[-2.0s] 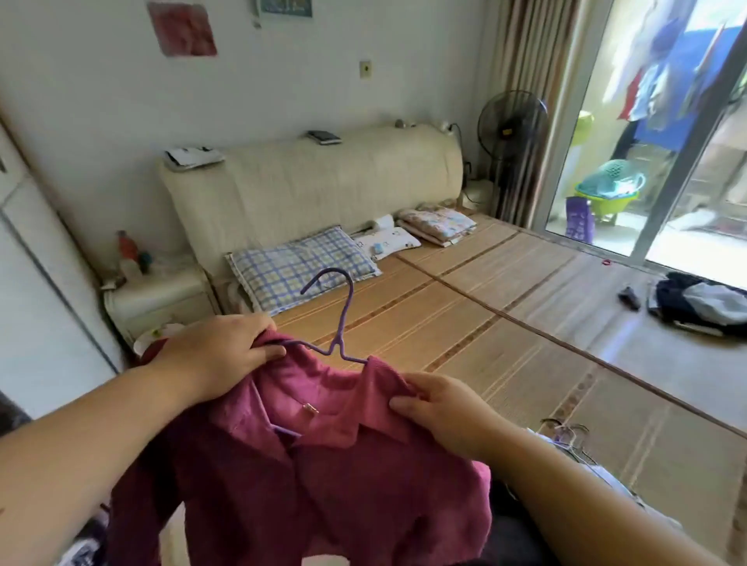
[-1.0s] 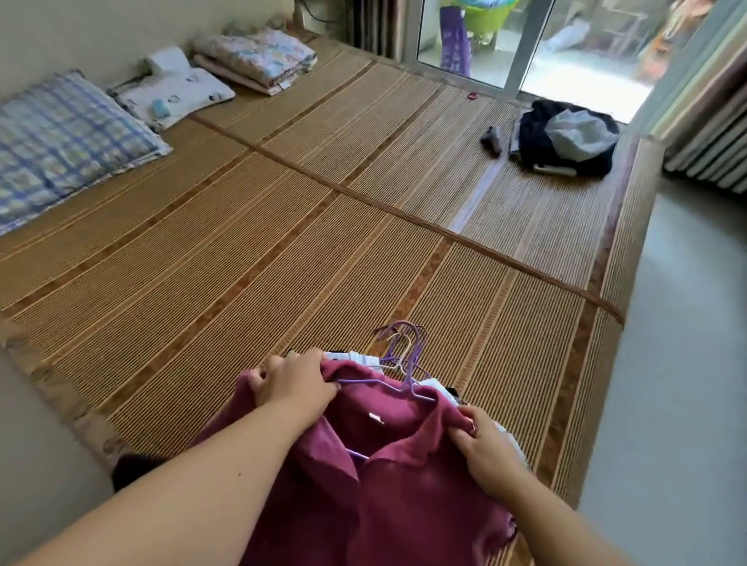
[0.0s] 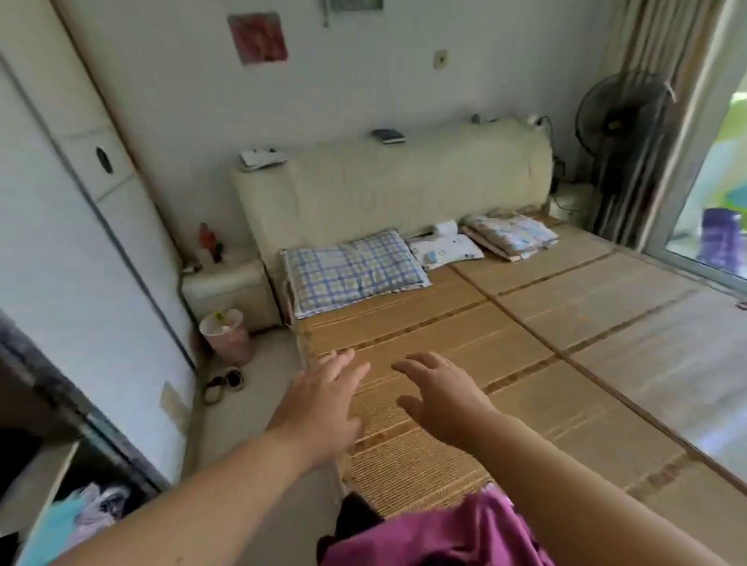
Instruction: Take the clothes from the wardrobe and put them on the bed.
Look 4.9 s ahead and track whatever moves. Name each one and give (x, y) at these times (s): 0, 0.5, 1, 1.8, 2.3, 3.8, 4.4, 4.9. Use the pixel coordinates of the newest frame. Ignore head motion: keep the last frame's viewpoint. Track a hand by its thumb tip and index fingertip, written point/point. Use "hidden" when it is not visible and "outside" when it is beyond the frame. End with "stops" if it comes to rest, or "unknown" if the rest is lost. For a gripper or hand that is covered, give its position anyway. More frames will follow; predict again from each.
left hand: (368, 408)/(369, 350) outside unknown
right hand: (393, 395)/(386, 355) outside outside unknown

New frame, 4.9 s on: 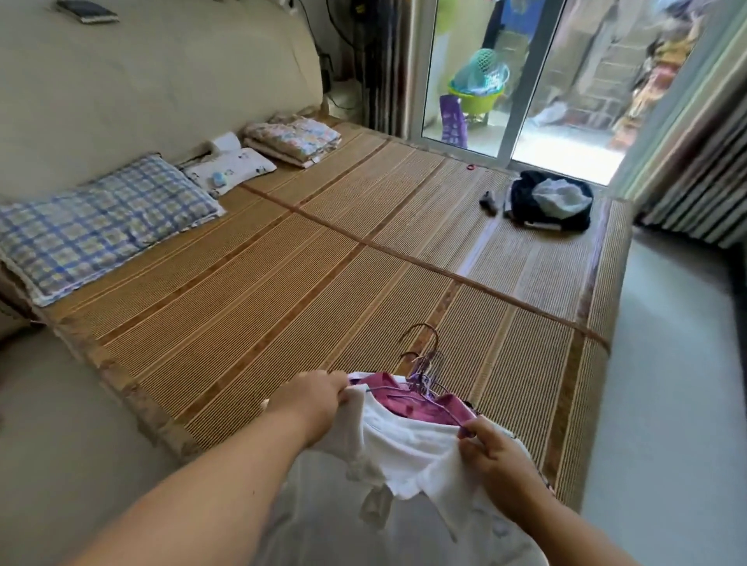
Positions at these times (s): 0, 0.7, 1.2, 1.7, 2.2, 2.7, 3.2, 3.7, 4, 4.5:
white collared blouse on hanger: (397, 496) (401, 444) hidden hidden hidden hidden hidden hidden hidden hidden
left hand: (344, 381)/(339, 395) (368, 394)/(368, 370) (243, 370)/(236, 309) unknown
right hand: (460, 442)/(454, 439) (431, 430)/(439, 386) (255, 359)/(232, 290) unknown

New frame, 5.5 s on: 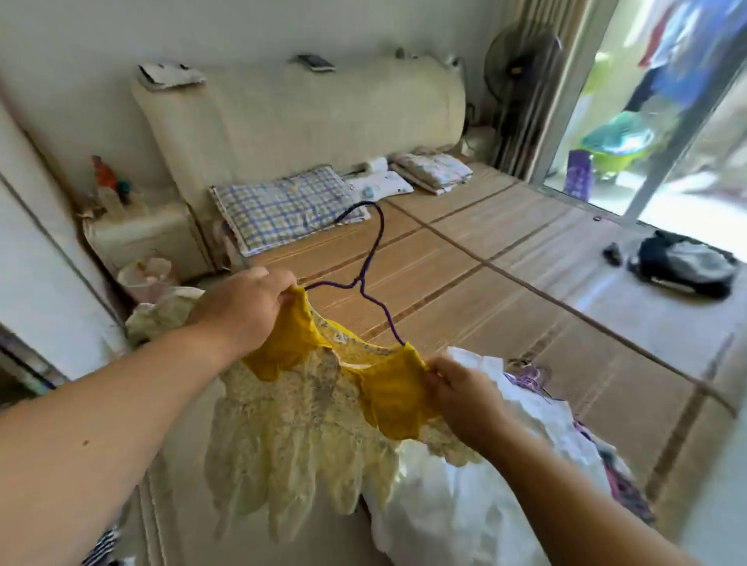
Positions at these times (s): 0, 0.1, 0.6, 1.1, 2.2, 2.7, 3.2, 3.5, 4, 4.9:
floral dress with yellow collar on hanger: (321, 408) (363, 437) (483, 478) (498, 484) hidden hidden hidden hidden hidden hidden
left hand: (291, 288)/(297, 286) (354, 308)/(357, 307) (497, 363)/(496, 368) (511, 390)/(508, 373) (221, 278)/(199, 214) outside unknown
right hand: (426, 372)/(422, 377) (469, 407)/(464, 411) (598, 447)/(588, 448) (572, 437)/(575, 434) (236, 258)/(206, 210) outside unknown

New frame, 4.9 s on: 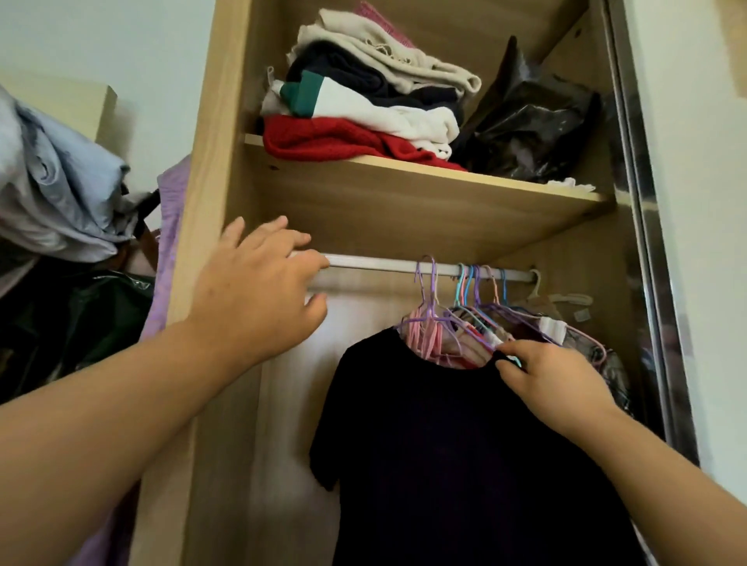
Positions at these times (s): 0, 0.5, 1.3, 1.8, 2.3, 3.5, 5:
black T-shirt on hanger: (455, 467) outside hidden hidden hidden hidden hidden
left hand: (319, 295)/(319, 263) (431, 440)/(436, 408) unknown
right hand: (494, 357)/(488, 345) outside unknown

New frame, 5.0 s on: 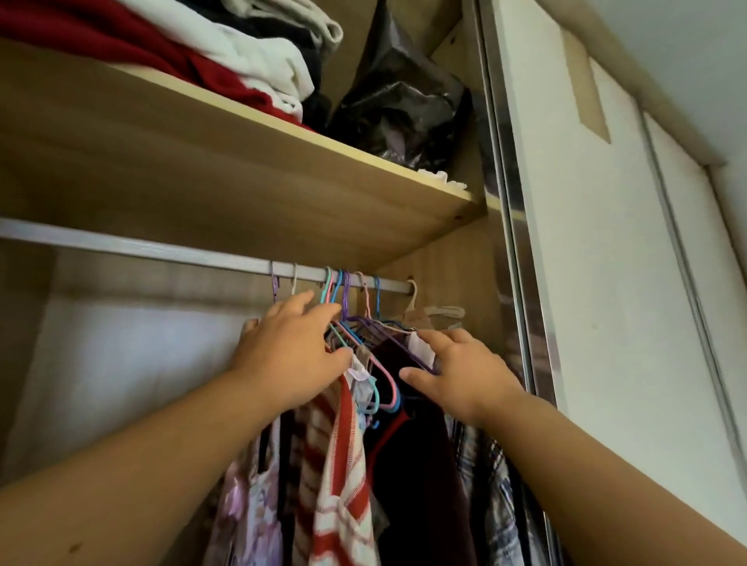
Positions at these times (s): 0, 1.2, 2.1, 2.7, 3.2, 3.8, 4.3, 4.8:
plaid shirt on blue hanger: (484, 490) (347, 463) (210, 498) (267, 454) (377, 469) outside hidden hidden
bunch of striped, maroon and pink clothes on hangers: (344, 467) (301, 440) outside hidden hidden hidden hidden hidden
left hand: (354, 343)/(339, 292) (291, 356)/(299, 336) (85, 354)/(87, 345) (77, 373)/(103, 259) (261, 363)/(270, 276) (476, 490)/(473, 511) unknown
right hand: (398, 369)/(418, 325) (307, 354)/(292, 339) (151, 306)/(132, 331) (229, 338)/(241, 354) (402, 333)/(398, 345) unknown

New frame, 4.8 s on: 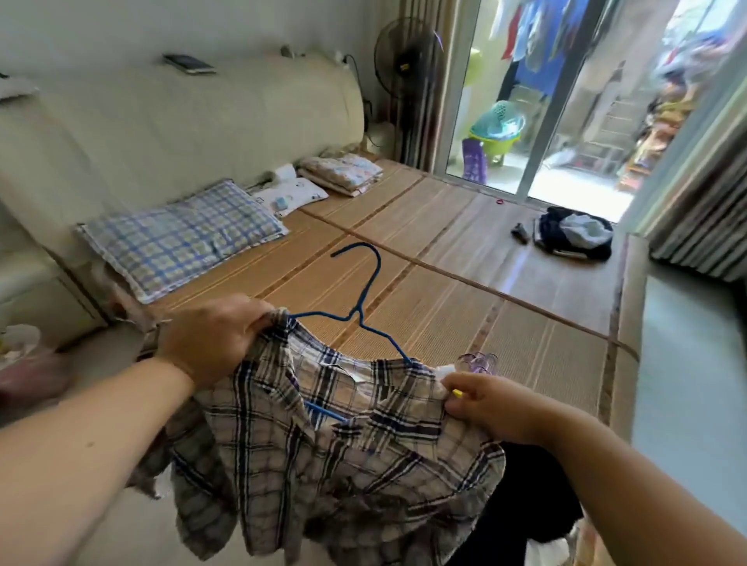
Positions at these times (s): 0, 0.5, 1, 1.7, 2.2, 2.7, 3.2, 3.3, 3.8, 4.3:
plaid shirt on blue hanger: (333, 449) (494, 441) (471, 455) (404, 391) hidden hidden hidden hidden hidden hidden
left hand: (271, 318)/(275, 315) (464, 339)/(460, 350) (453, 399)/(445, 381) (338, 331)/(319, 303) outside unknown
right hand: (443, 405)/(437, 407) (574, 409)/(563, 408) (520, 415)/(519, 402) (337, 327)/(316, 296) outside unknown

